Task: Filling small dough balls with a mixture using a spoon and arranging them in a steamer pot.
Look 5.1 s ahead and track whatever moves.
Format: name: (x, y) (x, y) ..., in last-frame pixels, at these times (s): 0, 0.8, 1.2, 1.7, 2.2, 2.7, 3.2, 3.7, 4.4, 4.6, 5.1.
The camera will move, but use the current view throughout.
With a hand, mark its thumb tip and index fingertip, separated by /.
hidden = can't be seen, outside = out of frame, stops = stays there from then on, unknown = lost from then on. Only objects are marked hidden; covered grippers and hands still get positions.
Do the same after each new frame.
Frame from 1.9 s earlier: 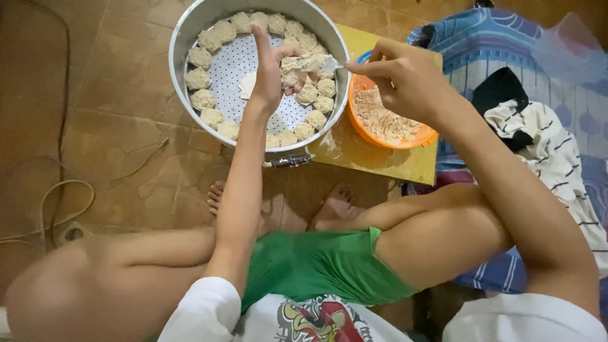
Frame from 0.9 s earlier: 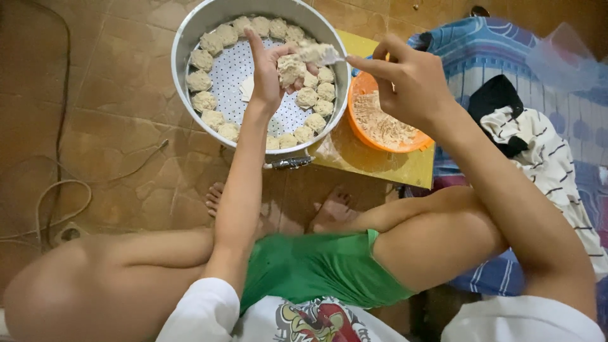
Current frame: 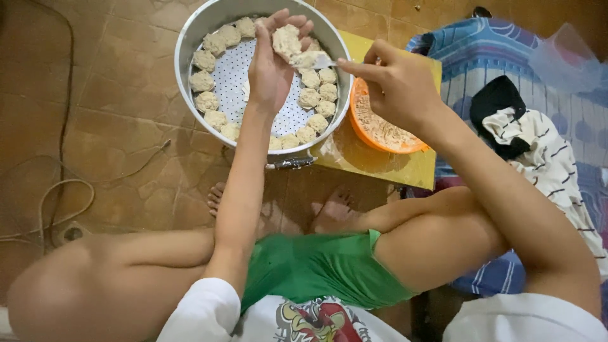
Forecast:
metal spoon: (336, 63) (326, 62) (330, 61) (335, 46) (334, 55) (345, 33) (334, 52) (333, 51) (329, 65) (334, 66) (332, 60)
filled dough ball: (286, 41) (281, 48) (286, 49) (285, 44) (286, 47) (286, 42) (288, 44) (288, 44) (295, 52) (294, 49) (284, 43)
left hand: (257, 28)/(287, 13) (259, 27)/(284, 28) (266, 29)/(289, 28) (264, 26)/(283, 26) (263, 26)/(293, 27) (280, 37)/(284, 19) (282, 35)/(289, 20) (272, 32)/(290, 21) (271, 45)/(299, 29) (277, 47)/(296, 25) (259, 26)/(286, 17)
right hand: (370, 74)/(343, 65) (355, 81)/(331, 65) (351, 72)/(333, 61) (366, 59)/(339, 48) (356, 69)/(335, 54) (376, 54)/(352, 34) (364, 65)/(338, 53) (366, 71)/(336, 54) (349, 80)/(329, 64) (354, 77)/(333, 63) (363, 77)/(334, 62)

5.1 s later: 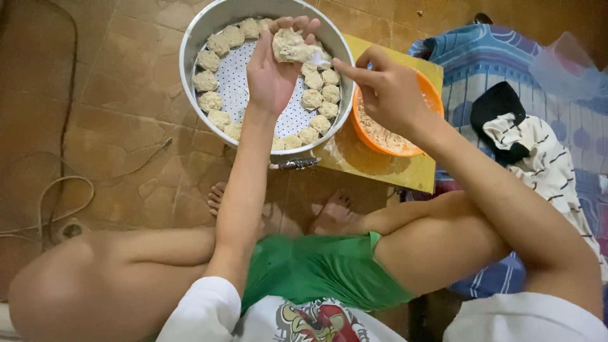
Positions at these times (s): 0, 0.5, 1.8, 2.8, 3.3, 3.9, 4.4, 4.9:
metal spoon: (334, 63) (329, 65) (333, 59) (339, 51) (328, 52) (376, 76) (401, 88) (393, 87)
left hand: (263, 29)/(289, 20) (265, 30)/(272, 8) (267, 30)/(289, 28) (271, 31)/(290, 24) (259, 29)/(281, 25) (263, 27)/(285, 30) (274, 34)/(287, 29) (281, 34)/(289, 29)
right hand: (365, 80)/(336, 65) (363, 82)/(333, 67) (358, 78)/(336, 64) (369, 66)/(342, 50) (341, 76)/(331, 52) (419, 52)/(406, 49) (412, 100)/(419, 98) (401, 101)/(408, 96)

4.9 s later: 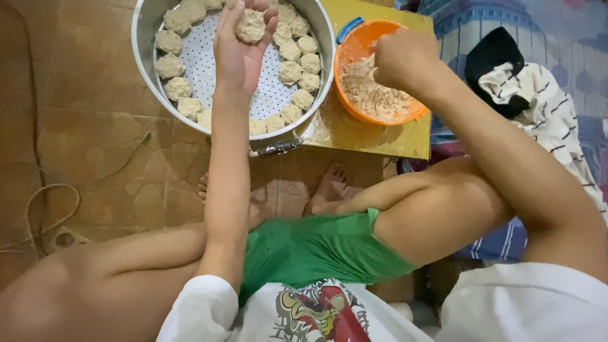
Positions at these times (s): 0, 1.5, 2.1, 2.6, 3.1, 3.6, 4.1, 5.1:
metal spoon: (375, 54) (385, 51) (306, 32) (325, 14) (312, 35) (322, 11) (313, 39) (320, 41)
filled dough ball: (251, 26) (248, 25) (261, 25) (255, 22) (262, 25) (260, 24) (259, 47) (262, 49)
left hand: (240, 6)/outside (232, 5)/(249, 1) (251, 14)/outside (252, 20)/outside (255, 21)/outside (253, 20)/outside (215, 6)/(270, 39) (215, 23)/(279, 44)
right hand: (385, 68)/(392, 62) (407, 56)/(398, 49) (347, 48)/(310, 36) (364, 30)/(330, 19) (352, 44)/(318, 38) (363, 29)/(327, 18) (359, 42)/(321, 41) (366, 44)/(330, 40)

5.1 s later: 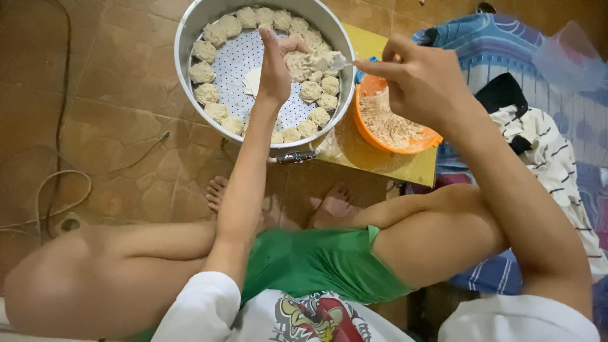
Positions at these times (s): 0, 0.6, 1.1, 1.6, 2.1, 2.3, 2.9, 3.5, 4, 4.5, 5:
metal spoon: (352, 64) (359, 42) (350, 44) (350, 47) (337, 58) (341, 45) (347, 46) (337, 48) (345, 35) (336, 48) (336, 49)
filled dough ball: (297, 66) (307, 45) (298, 53) (297, 38) (288, 40) (290, 39) (290, 39) (296, 43) (295, 45) stops
left hand: (261, 38)/(311, 62) (276, 23)/(313, 23) (279, 24)/(307, 27) (272, 21)/(296, 20) (266, 20)/(289, 17) (268, 21)/(288, 17) (267, 18)/(291, 20) (258, 21)/(301, 21) (262, 21)/(299, 26) (267, 25)/(305, 24) (266, 25)/(309, 30)
right hand: (395, 71)/(362, 64) (399, 53)/(365, 39) (385, 60)/(355, 43) (387, 58)/(355, 44) (372, 76)/(343, 59) (375, 64)/(344, 48) (380, 59)/(351, 46) (371, 68)/(341, 49) (374, 59)/(346, 38) (369, 63)/(340, 47) (372, 67)/(340, 50)

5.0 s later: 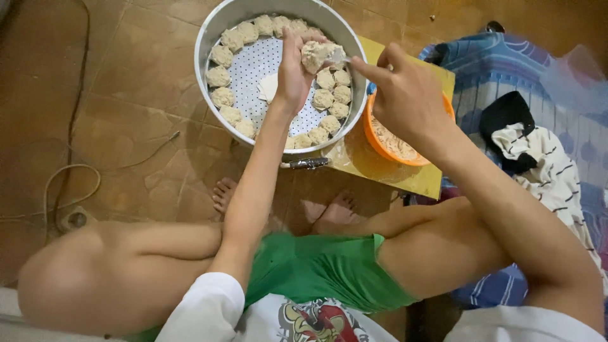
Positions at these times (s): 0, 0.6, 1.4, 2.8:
filled dough ball: (313, 56) (310, 55) (309, 46) (304, 45)
left hand: (283, 33)/(324, 40) (281, 32)/(314, 35) (296, 47)/(310, 20) (289, 34)/(301, 23)
right hand: (384, 79)/(354, 61) (390, 76)/(361, 59) (396, 65)/(365, 54) (362, 82)/(347, 56)

